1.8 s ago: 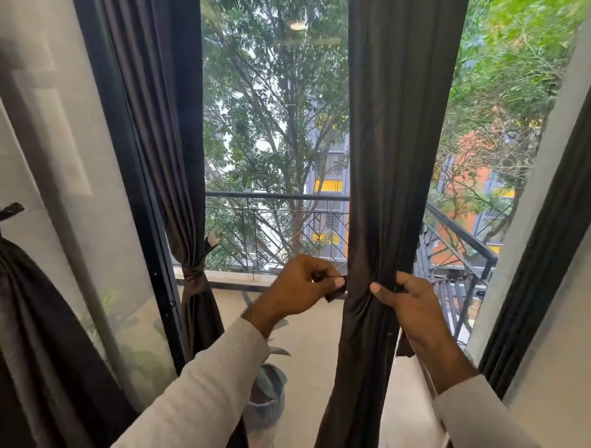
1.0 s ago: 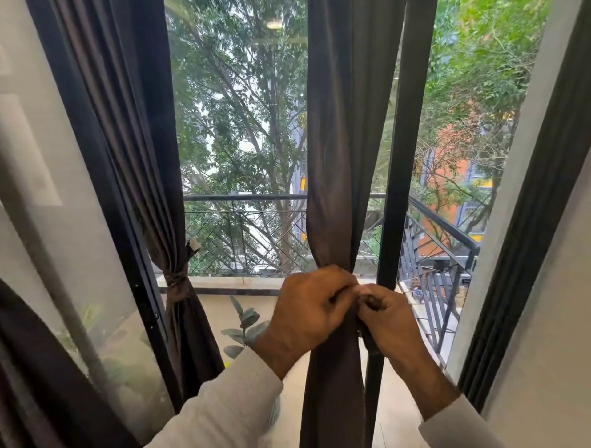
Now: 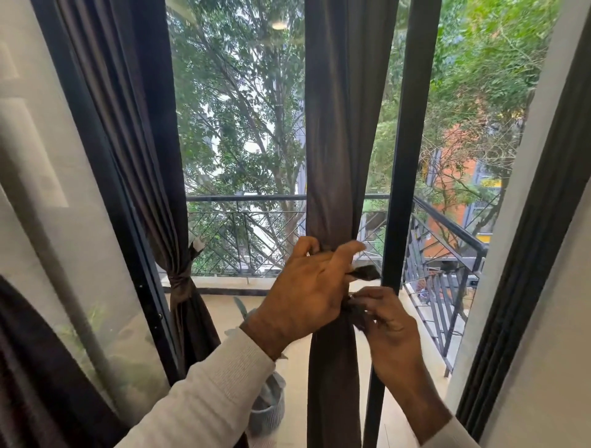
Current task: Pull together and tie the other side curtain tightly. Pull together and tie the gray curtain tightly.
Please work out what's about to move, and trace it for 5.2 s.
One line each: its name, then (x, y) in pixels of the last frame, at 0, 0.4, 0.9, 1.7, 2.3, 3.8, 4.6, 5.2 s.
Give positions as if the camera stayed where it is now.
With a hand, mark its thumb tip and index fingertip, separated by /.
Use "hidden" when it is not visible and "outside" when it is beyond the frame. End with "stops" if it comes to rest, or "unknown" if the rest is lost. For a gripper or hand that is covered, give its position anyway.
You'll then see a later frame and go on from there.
dark brown curtain: (333, 222) (337, 220) (341, 222) (357, 226) (357, 223) (357, 235) stops
dark brown tieback strap: (356, 286) (358, 277) (359, 282) (357, 285) (366, 276) (356, 282) (349, 277) (349, 277)
left hand: (345, 274)/(360, 244) (341, 267)/(363, 223) (346, 281)/(357, 231) (363, 299)/(348, 287) (347, 275)/(349, 272) (333, 300)/(316, 282) (350, 336)/(334, 347) outside/(543, 439)
right hand: (349, 307)/(349, 298) (357, 285)/(370, 270) (362, 273)/(359, 283) (367, 266)/(363, 282) (377, 276)/(365, 277) (388, 259)/(383, 267) (395, 323)/(393, 327) outside

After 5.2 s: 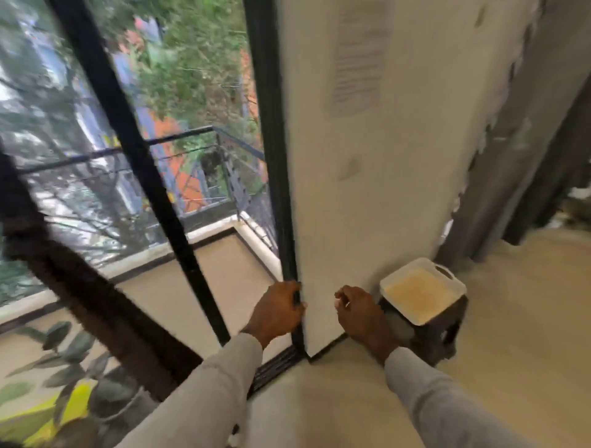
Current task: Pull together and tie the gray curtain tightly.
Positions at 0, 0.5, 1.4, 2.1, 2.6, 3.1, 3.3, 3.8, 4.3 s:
gray curtain: (517, 139) (517, 139) (517, 139) (517, 139) (517, 139) outside outside outside outside
left hand: (305, 303)/(300, 285) (440, 252)/(432, 232) (539, 177)/(533, 165) (580, 47)/(582, 33) outside outside outside outside outside
right hand: (338, 304)/(336, 301) (476, 270)/(479, 257) (564, 189)/(576, 174) outside outside outside outside outside outside

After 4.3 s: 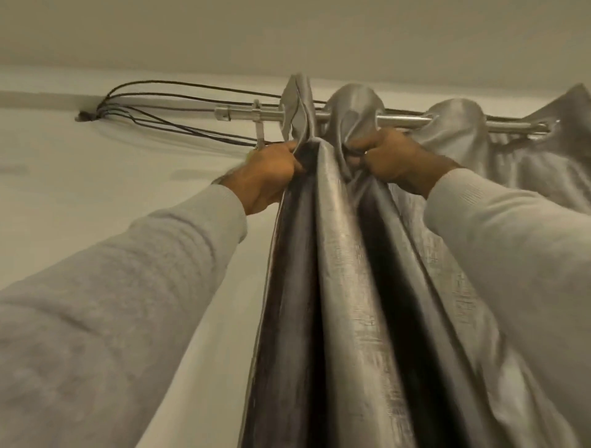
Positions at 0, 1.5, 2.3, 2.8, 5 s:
gray curtain: (369, 268) (404, 263) (359, 246) (325, 270) outside
left hand: (299, 174)/(320, 158) (332, 131)/(329, 140) (309, 91)/(326, 133) (264, 126)/(309, 144) unknown
right hand: (354, 166)/(350, 167) (449, 100)/(456, 102) (402, 101)/(365, 129) (425, 131)/(401, 139) unknown

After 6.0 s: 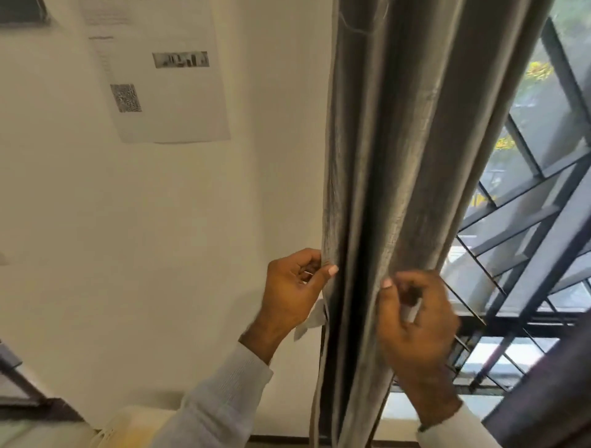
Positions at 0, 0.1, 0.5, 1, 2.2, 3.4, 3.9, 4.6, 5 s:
gray curtain: (392, 212) (388, 213) (386, 203) (379, 208) (389, 246) (376, 242) (367, 249) stops
left hand: (332, 265)/(333, 258) (327, 266)/(322, 256) (310, 275)/(319, 270) (321, 290)/(324, 285) (338, 317)/(336, 312) (343, 317)/(340, 324) (355, 323)/(355, 319) (356, 318)/(353, 308) (352, 322)/(350, 314)
right hand: (392, 282)/(395, 281) (360, 293)/(361, 294) (337, 314)/(338, 304) (339, 314)/(345, 297) (386, 341)/(398, 332) (396, 322)/(398, 314) (361, 353)/(354, 345) (363, 331)/(359, 320) (359, 328)/(358, 327)

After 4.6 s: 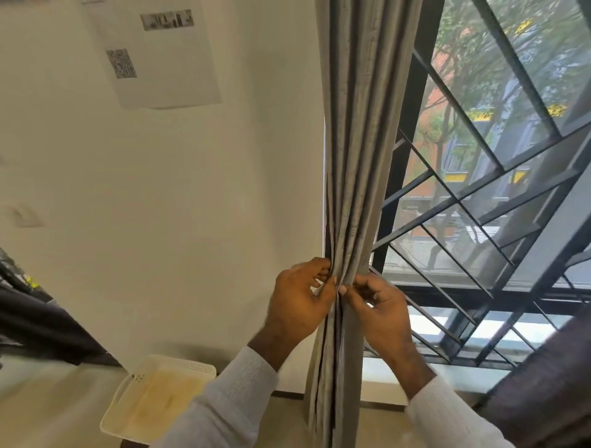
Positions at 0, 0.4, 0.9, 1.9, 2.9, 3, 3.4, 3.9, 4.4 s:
gray curtain: (354, 212) (353, 215) (351, 212) (360, 212) (350, 205) (349, 205) (343, 195) (335, 199) (343, 205)
left hand: (336, 275)/(335, 267) (332, 279)/(331, 272) (325, 285)/(327, 280) (343, 289)/(340, 288) (344, 283)/(339, 291) (350, 285)/(340, 288) (324, 275)/(312, 291) (317, 276)/(298, 291) (331, 270)/(316, 290)
right hand: (344, 289)/(341, 279) (341, 286)/(340, 285) (343, 298)/(336, 293) (342, 324)/(338, 308) (342, 322)/(344, 288) (338, 329)/(336, 292) (354, 275)/(361, 257) (348, 273)/(354, 262) (334, 302)/(335, 277)

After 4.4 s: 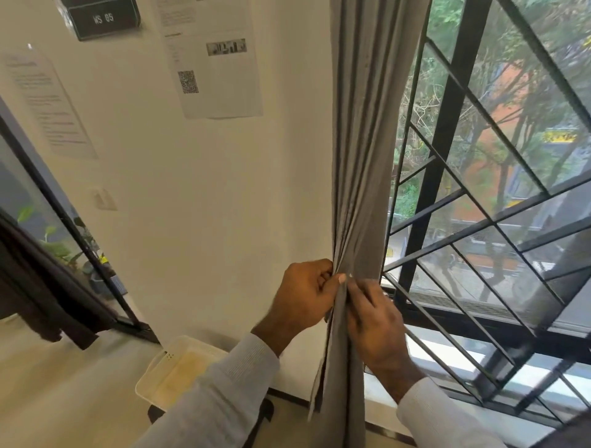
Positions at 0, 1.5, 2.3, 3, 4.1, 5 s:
gray curtain: (360, 212) (359, 208) (350, 200) (346, 191) (337, 207) (349, 226)
gray tieback strap: hidden hidden hidden hidden (368, 315) (344, 300)
left hand: (341, 272)/(326, 289) (341, 265)/(339, 270) (339, 261)/(337, 269) (337, 259)/(319, 278) (325, 278)/(335, 267) (334, 280)/(322, 286)
right hand: (342, 303)/(347, 280) (377, 261)/(389, 246) (367, 289)/(357, 280) (353, 291)/(352, 280) (366, 293)/(362, 297) (341, 297)/(347, 299)

